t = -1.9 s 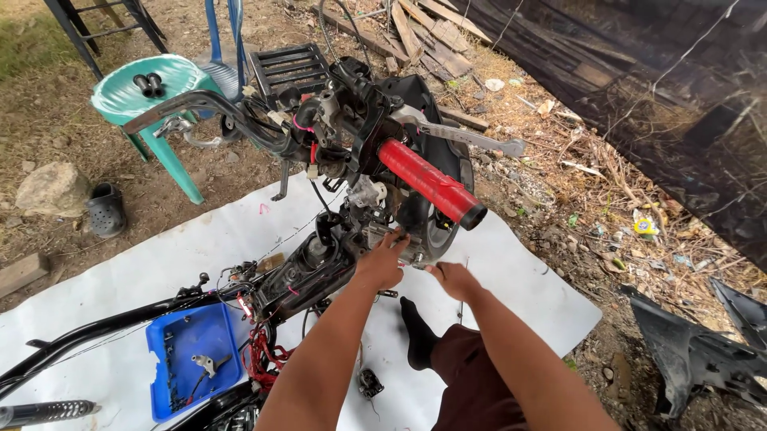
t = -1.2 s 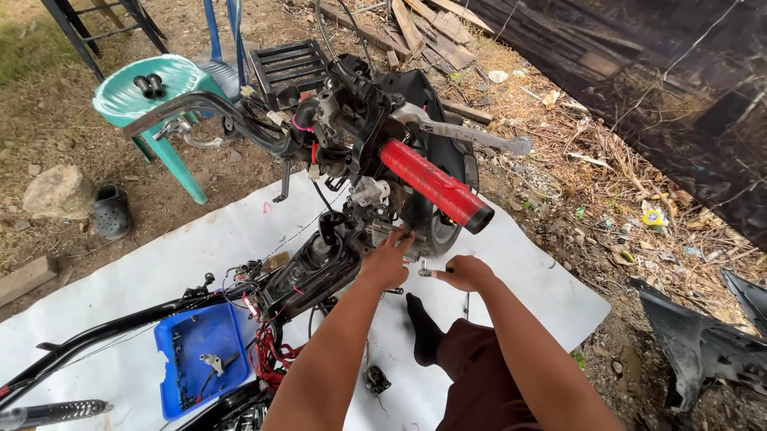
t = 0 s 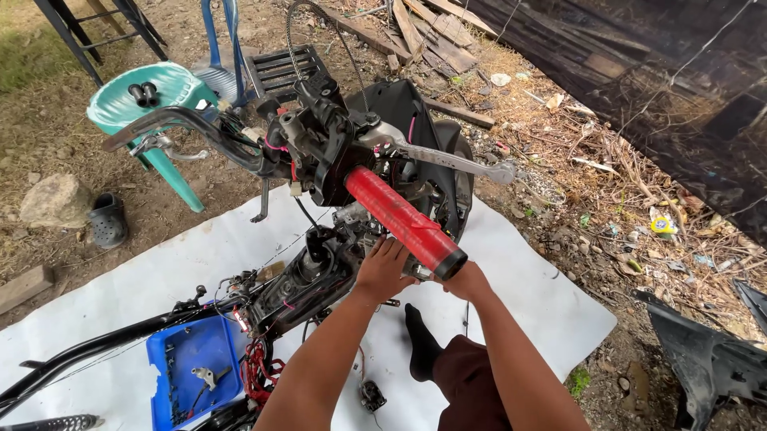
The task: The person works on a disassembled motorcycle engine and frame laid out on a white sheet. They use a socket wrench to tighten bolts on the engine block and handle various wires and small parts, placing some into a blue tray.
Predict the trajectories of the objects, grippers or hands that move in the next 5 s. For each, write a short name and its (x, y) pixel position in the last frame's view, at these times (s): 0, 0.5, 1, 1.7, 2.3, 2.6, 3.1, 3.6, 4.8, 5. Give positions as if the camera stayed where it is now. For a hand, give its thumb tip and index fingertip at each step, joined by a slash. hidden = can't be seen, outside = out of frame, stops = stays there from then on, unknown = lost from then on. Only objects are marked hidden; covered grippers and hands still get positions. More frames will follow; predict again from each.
metal ratchet socket wrench: (429, 275) (440, 274) (452, 272) (438, 281) (431, 277) (431, 270) (426, 288) (423, 270) (433, 273) (431, 285)
left hand: (417, 285)/(409, 241) (415, 284)/(408, 240) (410, 291)/(412, 266) (420, 274)/(408, 277) (416, 267)/(408, 272) (418, 269)/(407, 265) (417, 268)/(412, 268) (413, 267)/(407, 266) (413, 264)/(413, 268) (415, 270)/(413, 268)
right hand: (429, 275)/(441, 263) (423, 270)/(429, 262) (453, 261)/(446, 266) (457, 274)/(450, 277) (444, 265)/(440, 270) (425, 262)/(428, 267) (445, 286)/(435, 289) (443, 265)/(443, 262) (447, 261)/(449, 260) (456, 283)/(448, 284)

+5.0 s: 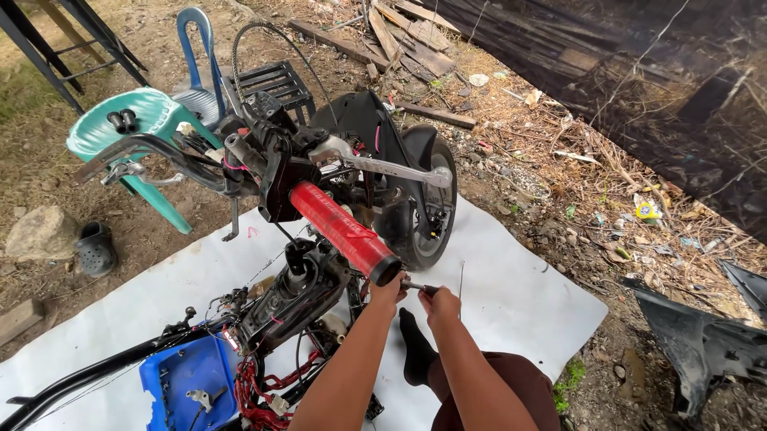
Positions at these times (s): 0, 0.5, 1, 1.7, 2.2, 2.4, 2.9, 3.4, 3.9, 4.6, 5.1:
metal ratchet socket wrench: (421, 287) (409, 273) (415, 290) (420, 275) (426, 284) (413, 272) (413, 290) (397, 272) (413, 289) (423, 280) (421, 292)
right hand: (445, 283)/(437, 285) (417, 265)/(423, 264) (434, 292)/(428, 293) (422, 264)/(427, 266) (445, 280)/(443, 283) (418, 266)/(426, 268) (441, 289)/(430, 292) (397, 269)/(407, 271) (429, 291)/(422, 292) (434, 268)/(437, 273) (442, 291)/(430, 293)

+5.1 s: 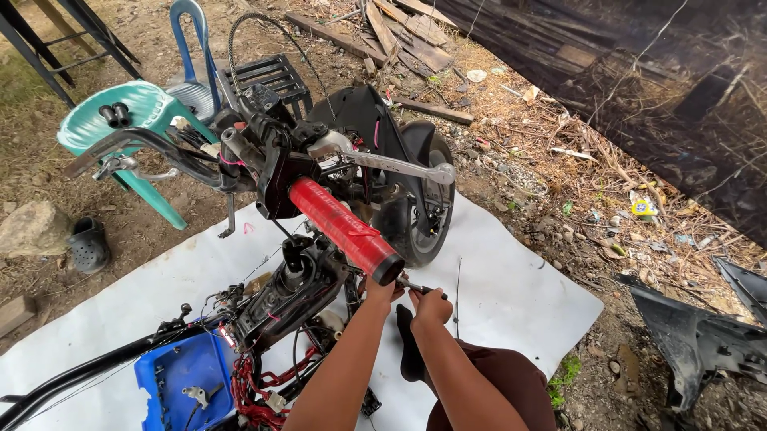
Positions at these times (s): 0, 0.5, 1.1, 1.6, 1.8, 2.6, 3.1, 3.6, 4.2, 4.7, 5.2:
metal ratchet socket wrench: (419, 289) (396, 270) (436, 295) (431, 289) (431, 288) (433, 286) (433, 287) (431, 286) (430, 285) (431, 283) (436, 266)
left hand: (398, 266)/(399, 269) (385, 261)/(386, 263) (399, 268)/(399, 274) (397, 269)/(401, 273) (396, 271)/(397, 273) (393, 275)/(393, 277) (390, 277)/(391, 277) (385, 276)/(389, 276) (386, 274)/(395, 278) (390, 274)/(392, 278) (392, 277)/(393, 276)
right hand: (441, 288)/(428, 290) (399, 261)/(407, 262) (463, 267)/(458, 267) (457, 260)/(450, 260) (457, 260)/(450, 260) (463, 260)/(455, 258) (463, 260)/(455, 258) (463, 260)/(455, 258) (462, 259)/(454, 257) (463, 256)/(455, 255) (460, 238)/(451, 237)

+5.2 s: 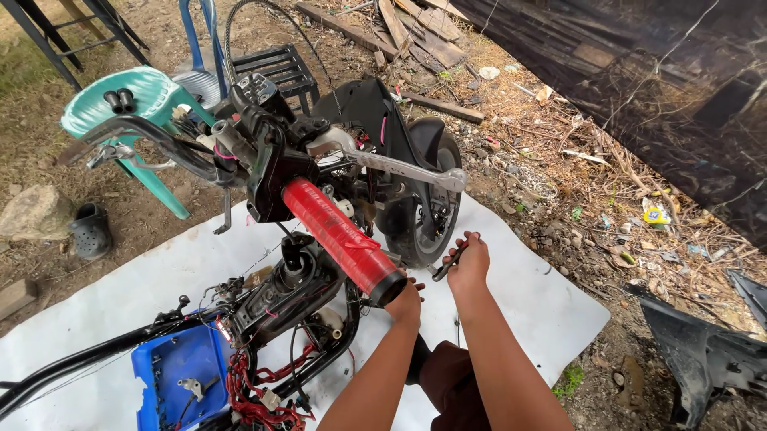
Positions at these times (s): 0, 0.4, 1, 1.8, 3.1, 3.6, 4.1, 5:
metal ratchet socket wrench: (451, 262) (447, 260) (442, 261) (441, 260) (438, 256) (437, 255) (433, 254) (346, 302)
left hand: (403, 272)/(404, 271) (404, 269)/(404, 272) (401, 267)/(406, 275) (401, 270)/(406, 273) (400, 266)/(405, 270) (401, 267)/(405, 270) (395, 275)/(401, 280) (228, 382)/(234, 376)
right hand: (476, 235)/(467, 234) (470, 232)/(460, 233) (465, 232)/(455, 232) (465, 231)/(455, 231) (462, 229)/(450, 229) (460, 227)/(450, 227) (458, 227)/(447, 226) (346, 259)/(337, 273)

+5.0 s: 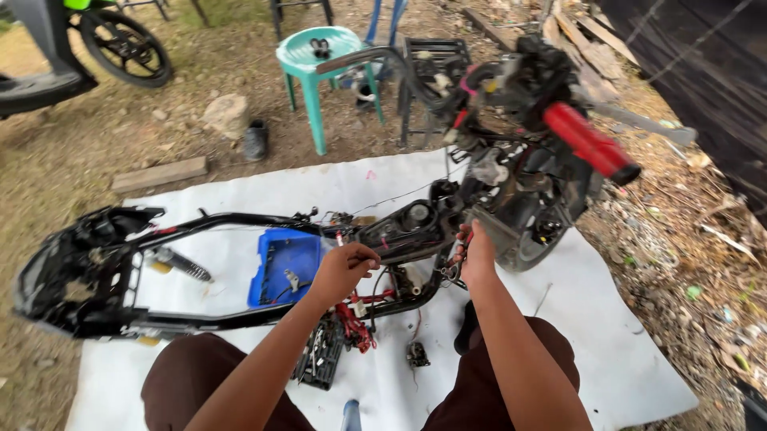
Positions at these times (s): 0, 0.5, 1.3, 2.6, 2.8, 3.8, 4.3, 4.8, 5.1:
metal ratchet socket wrench: (461, 255) (318, 277) (302, 264) (453, 249) (446, 245) (454, 237) (456, 235) (462, 236) (465, 237)
small metal bolt: (373, 260) (294, 289) hidden hidden hidden hidden hidden hidden hidden
left hand: (373, 262)/(376, 260) (298, 295)/(296, 287) (255, 302)/(244, 289) (351, 284)/(347, 279) (361, 288)/(358, 283) (358, 298)/(357, 293) (353, 299)/(353, 295) (354, 300)/(353, 295) (348, 300)/(347, 294)
right hand: (477, 221)/(464, 229) (319, 278)/(321, 280) (289, 266)/(289, 260) (464, 245)/(462, 247) (457, 245)/(454, 247) (454, 240)/(453, 235) (456, 238)/(454, 234) (461, 238)/(464, 236) (465, 239)/(470, 237)

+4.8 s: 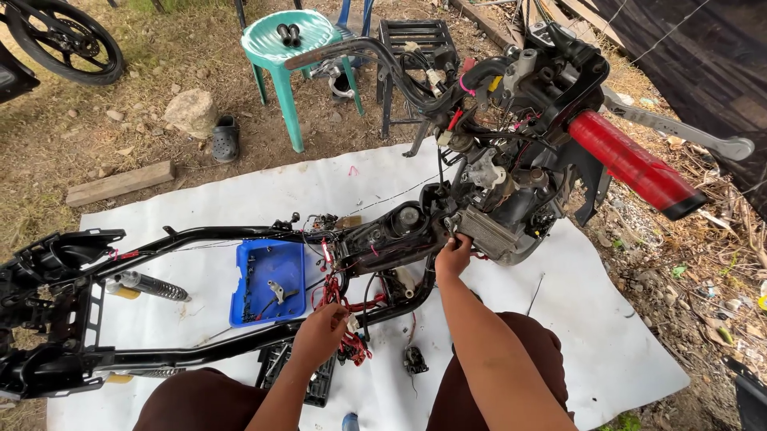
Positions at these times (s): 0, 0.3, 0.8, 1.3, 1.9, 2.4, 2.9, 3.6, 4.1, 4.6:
metal ratchet socket wrench: (453, 235) (456, 235) (442, 235) (428, 220) (440, 219) (441, 213) (443, 212) (441, 226) (445, 223) (443, 230)
black ignition lock housing: (436, 198) (436, 198) (436, 198) (436, 198) (436, 198) (436, 198) (436, 198) (436, 198) (444, 187) (437, 214)
left hand: (347, 319)/(345, 314) (340, 321)/(339, 313) (350, 319)/(349, 314) (351, 320)/(349, 316) (352, 322)/(350, 318) (352, 322)/(350, 318) (357, 313)/(355, 307) (435, 216)/(432, 206) (435, 201)/(430, 207) (427, 203)/(430, 210)
right hand: (452, 237)/(454, 234) (456, 238)/(461, 234) (437, 234)/(439, 229) (437, 217)/(434, 214) (447, 219)/(441, 214) (448, 213)/(441, 207) (445, 214)/(442, 206) (446, 221)/(441, 219) (447, 219)/(447, 221) (448, 223)/(444, 227)

